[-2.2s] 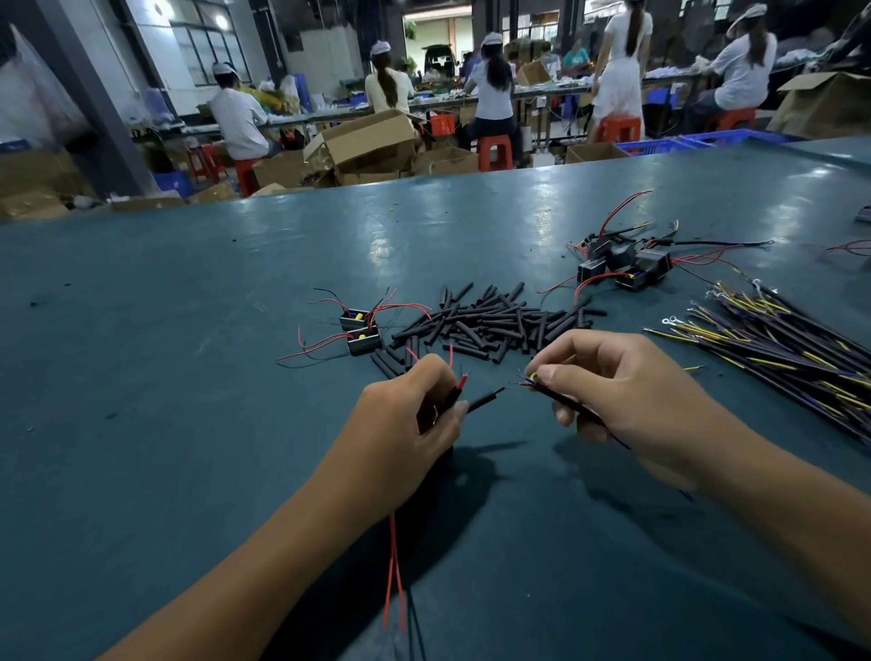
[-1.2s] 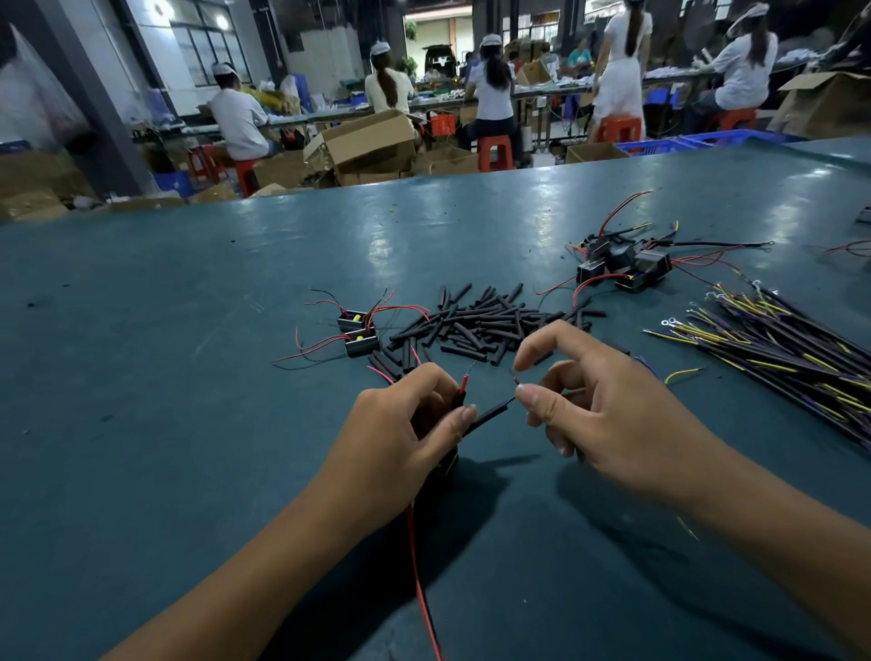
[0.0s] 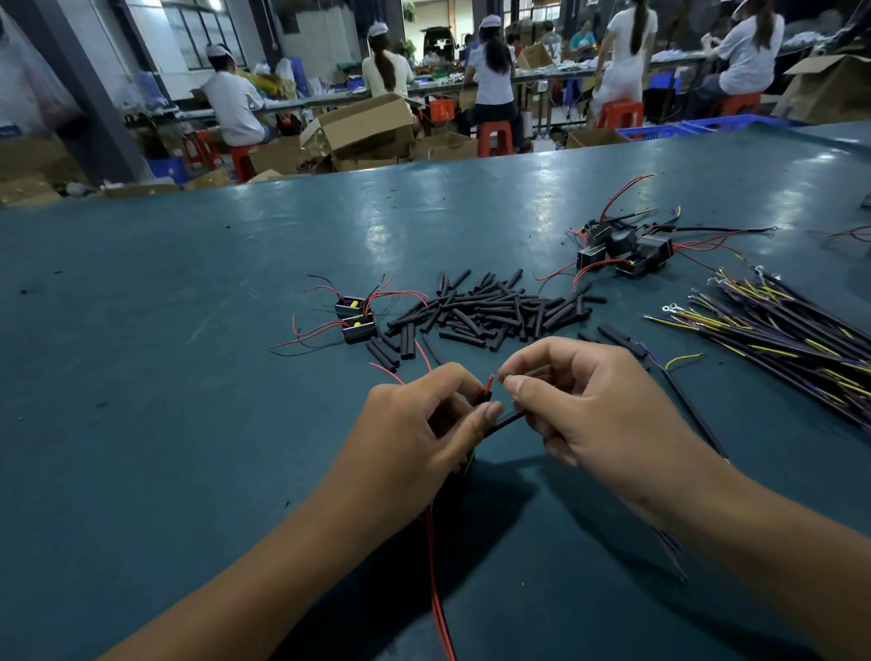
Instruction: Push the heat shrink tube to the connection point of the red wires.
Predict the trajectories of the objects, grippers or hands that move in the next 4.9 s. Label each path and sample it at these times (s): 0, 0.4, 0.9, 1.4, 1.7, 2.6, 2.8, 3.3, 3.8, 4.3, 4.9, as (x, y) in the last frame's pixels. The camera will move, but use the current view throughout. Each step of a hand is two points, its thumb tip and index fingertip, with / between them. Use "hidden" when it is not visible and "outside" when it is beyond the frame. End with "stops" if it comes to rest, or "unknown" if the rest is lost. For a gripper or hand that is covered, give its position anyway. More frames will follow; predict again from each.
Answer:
black module pair with red wires: (459, 470) (456, 473) (453, 473) (438, 481) (451, 473) (430, 489) (431, 491) (432, 491) (425, 491) (424, 491) (424, 499)
black sleeved cable with yellow and purple wires: (660, 536) (652, 542) (656, 553) (550, 412) (545, 415) (556, 415) (553, 421) (548, 422) (545, 425) (540, 428) (553, 425)
black heat shrink tube on red wire: (483, 399) (487, 400) (486, 402) (470, 430) (471, 435) (472, 450) (472, 454) stops
black heat shrink tube on black wire: (505, 423) (502, 434) (505, 429) (487, 437) (484, 439) (501, 458) (500, 462) (494, 465) (493, 466) (487, 466) (496, 467)
left hand: (500, 401)/(480, 410) (501, 407)/(483, 417) (507, 411)/(481, 416) (479, 378)/(466, 390) (479, 386)/(464, 407) (468, 400)/(477, 388) (470, 399)/(470, 396) (488, 392)/(460, 408) (447, 415)/(459, 404) (466, 417)/(457, 433) (462, 401)/(462, 400)
right hand: (506, 380)/(499, 384) (495, 388)/(495, 389) (492, 383)/(496, 389) (486, 399)/(484, 405) (481, 404)/(478, 406) (485, 417)/(483, 419) (481, 424)/(481, 426) (476, 421)/(483, 427) (475, 425)/(481, 430) (473, 426)/(476, 425) (478, 429)/(486, 437)

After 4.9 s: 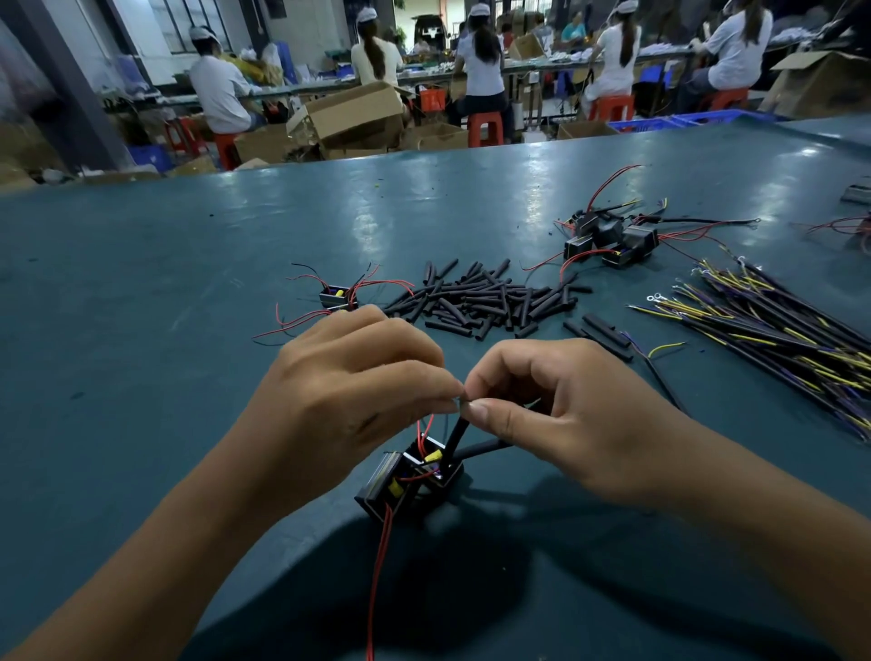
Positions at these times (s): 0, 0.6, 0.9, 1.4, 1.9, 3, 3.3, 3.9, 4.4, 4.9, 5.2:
black module pair with red wires: (410, 481) (411, 477) (408, 482) (407, 483) (404, 498) (399, 503) (394, 502) (397, 506) (395, 494) stops
black sleeved cable with yellow and purple wires: (539, 406) (537, 402) (540, 406) (534, 410) (541, 401) (532, 417) (544, 431) (546, 454) (525, 443) (503, 432) (526, 464)
black heat shrink tube on red wire: (455, 439) (454, 427) (455, 438) (453, 436) (460, 451) (451, 424) (448, 425) (444, 431) (446, 424) (453, 429) (460, 439)
black heat shrink tube on black wire: (482, 448) (474, 438) (480, 447) (476, 452) (497, 474) (448, 393) (429, 427) hidden hidden hidden hidden
left hand: (448, 383)/(449, 383) (458, 398)/(442, 417) (448, 389)/(455, 386) (450, 403)/(445, 417) (477, 427)/(488, 430) (452, 407)/(438, 417) (446, 395)/(448, 400) (456, 391)/(474, 407) (454, 396)/(452, 397) (462, 404)/(459, 403) (467, 406)/(461, 408)
right hand: (464, 411)/(472, 419) (467, 398)/(470, 403) (466, 409)/(470, 414) (463, 409)/(466, 410) (468, 413)/(468, 408) (486, 368)/(477, 379) (484, 378)/(478, 378) (459, 401)/(464, 390) (460, 395)/(460, 391) (459, 371)/(457, 395) (455, 402)/(462, 399)

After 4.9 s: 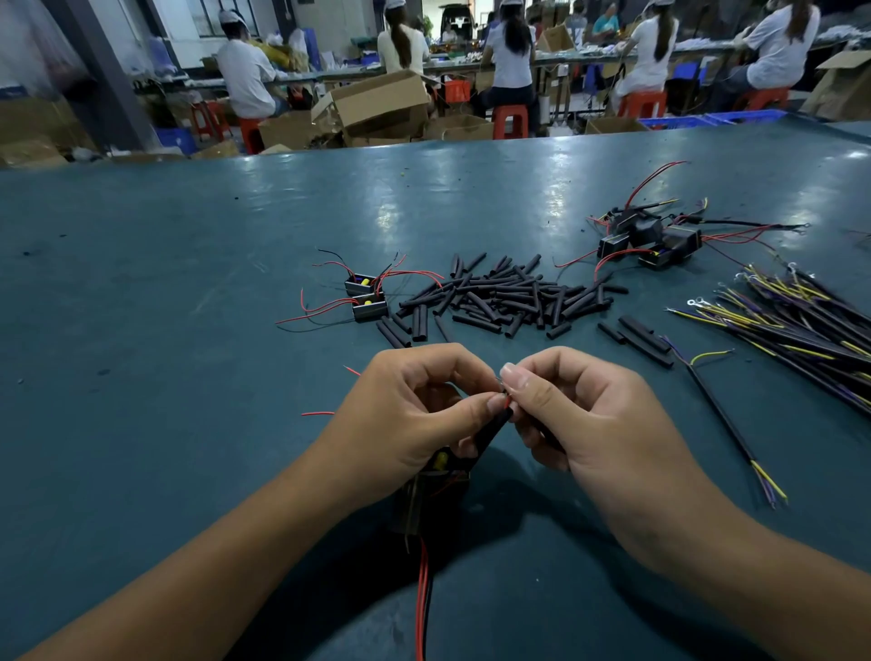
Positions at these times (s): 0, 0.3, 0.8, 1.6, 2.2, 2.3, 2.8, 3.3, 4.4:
black sleeved cable with yellow and purple wires: (550, 436) (575, 472) (574, 468) (572, 467) (578, 452) (576, 452) (567, 434) (558, 415) (561, 414)
black heat shrink tube on red wire: (491, 429) (499, 440) (502, 439) (496, 442) (497, 433) (498, 435) (493, 440) (488, 451) (490, 451)
left hand: (503, 404)/(499, 402) (508, 406)/(501, 407) (503, 402)/(494, 399) (500, 402)/(490, 402) (498, 398)/(482, 404) (502, 402)/(482, 402) (498, 386)/(497, 369) (491, 390)/(479, 418) (472, 394)/(472, 412)
right hand: (505, 369)/(499, 393) (501, 401)/(505, 398) (515, 388)/(506, 396) (510, 396)/(501, 388) (497, 388)/(499, 387) (507, 385)/(499, 388) (503, 387)/(502, 396) (492, 403)/(496, 411) (495, 405)/(499, 409)

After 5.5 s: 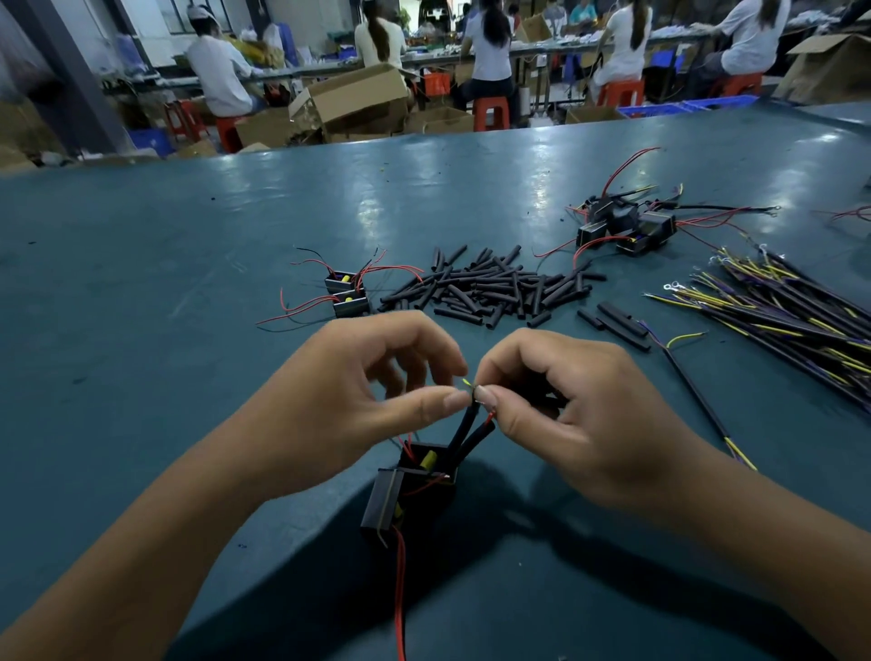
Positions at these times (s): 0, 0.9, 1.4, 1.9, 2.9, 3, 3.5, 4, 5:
black sleeved cable with yellow and purple wires: (544, 395) (531, 402) (551, 397) (558, 386) (551, 381) (550, 383) (570, 382) (582, 375) (582, 370)
black heat shrink tube on red wire: (475, 439) (477, 447) (482, 435) (490, 428) (475, 426) (476, 426) (488, 431) (492, 420) (480, 418)
black heat shrink tube on black wire: (464, 425) (464, 434) (471, 422) (485, 404) (481, 398) (483, 399) (491, 399) (501, 393) (501, 382)
left hand: (466, 401)/(456, 391) (469, 407)/(455, 428) (470, 378)/(464, 380) (489, 418)/(494, 416) (478, 408)/(478, 408) (478, 410)/(478, 409) (491, 410)/(487, 404) (490, 399)/(501, 398) (483, 395)/(498, 378)
right hand: (478, 392)/(482, 398) (480, 398)/(479, 397) (489, 389)/(489, 394) (498, 382)/(494, 380) (506, 383)/(503, 387) (509, 385)/(502, 387) (511, 390)/(514, 388) (526, 381)/(526, 368) (525, 376)/(524, 360)

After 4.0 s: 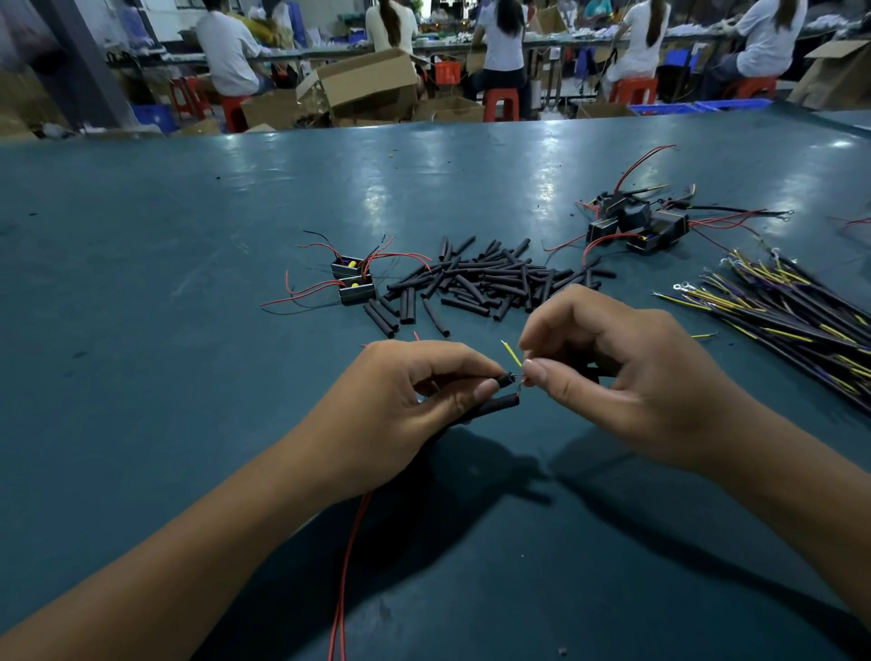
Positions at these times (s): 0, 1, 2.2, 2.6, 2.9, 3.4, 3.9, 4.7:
black module pair with red wires: (403, 467) (400, 462) (416, 429) (420, 436) (419, 434) (426, 430) (418, 436) (425, 438)
black sleeved cable with yellow and purple wires: (585, 364) (586, 360) (579, 351) (583, 360) (554, 366) (552, 351) (563, 351) (561, 360)
black heat shrink tube on red wire: (491, 406) (479, 404) (480, 364) (480, 374) (475, 390) (482, 383) hidden hidden
black heat shrink tube on black wire: (502, 380) (503, 369) (500, 361) (501, 364) (500, 363) (499, 361) (497, 359) (487, 357)
left hand: (490, 385)/(502, 385) (483, 381)/(499, 365) (487, 371)/(485, 370) (484, 381)/(481, 377) (482, 398)/(474, 390) (484, 369)/(477, 373) (489, 372)/(487, 378) (491, 375)/(483, 376)
right hand: (528, 369)/(529, 355) (528, 363)/(527, 347) (522, 358)/(510, 354) (516, 361)/(512, 363) (489, 370)/(491, 381) (486, 357)/(496, 364) (506, 360)/(508, 365) (496, 367)/(501, 365)

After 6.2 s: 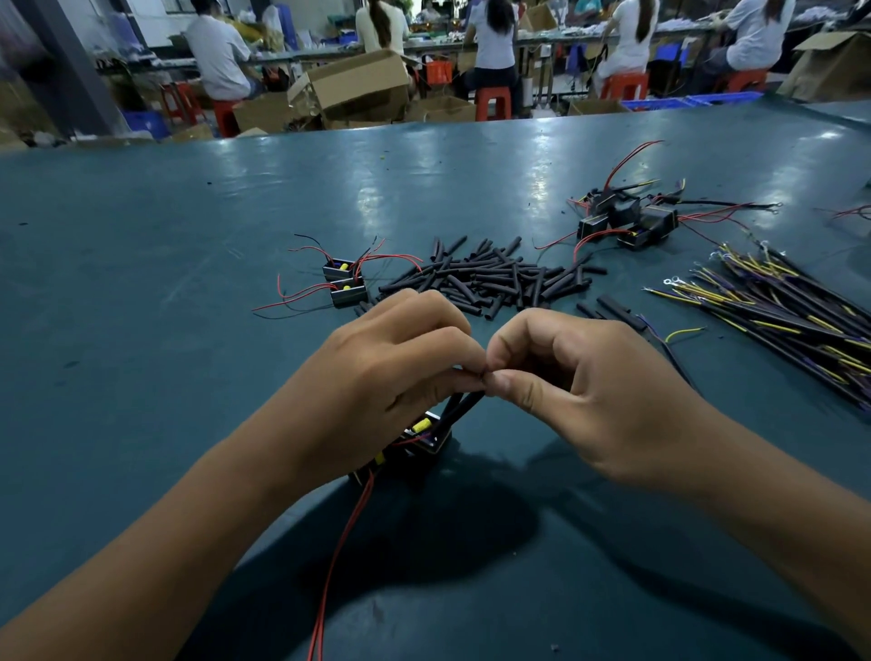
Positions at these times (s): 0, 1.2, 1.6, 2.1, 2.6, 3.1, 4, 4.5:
black module pair with red wires: (408, 447) (414, 445) (422, 440) (412, 447) (413, 444) (420, 445) (427, 443) (428, 426)
black heat shrink tube on red wire: (464, 406) (458, 408) (458, 406) (463, 401) (461, 399) (464, 398) (478, 371) (479, 368)
black heat shrink tube on black wire: (449, 408) (447, 406) (449, 404) (452, 402) hidden hidden (483, 355) (490, 356)
left hand: (475, 358)/(471, 356) (473, 359)/(459, 359) (472, 367)/(457, 401) (463, 367)/(462, 357) (476, 369)/(460, 384) (469, 343)/(456, 351) (471, 385)/(462, 385) (474, 381)/(474, 375)
right hand: (484, 380)/(492, 381) (485, 374)/(484, 371) (481, 377)/(483, 372) (487, 371)/(490, 370) (484, 371)/(487, 371) (486, 368)/(493, 370) (502, 359)/(500, 355) (505, 367)/(503, 361)

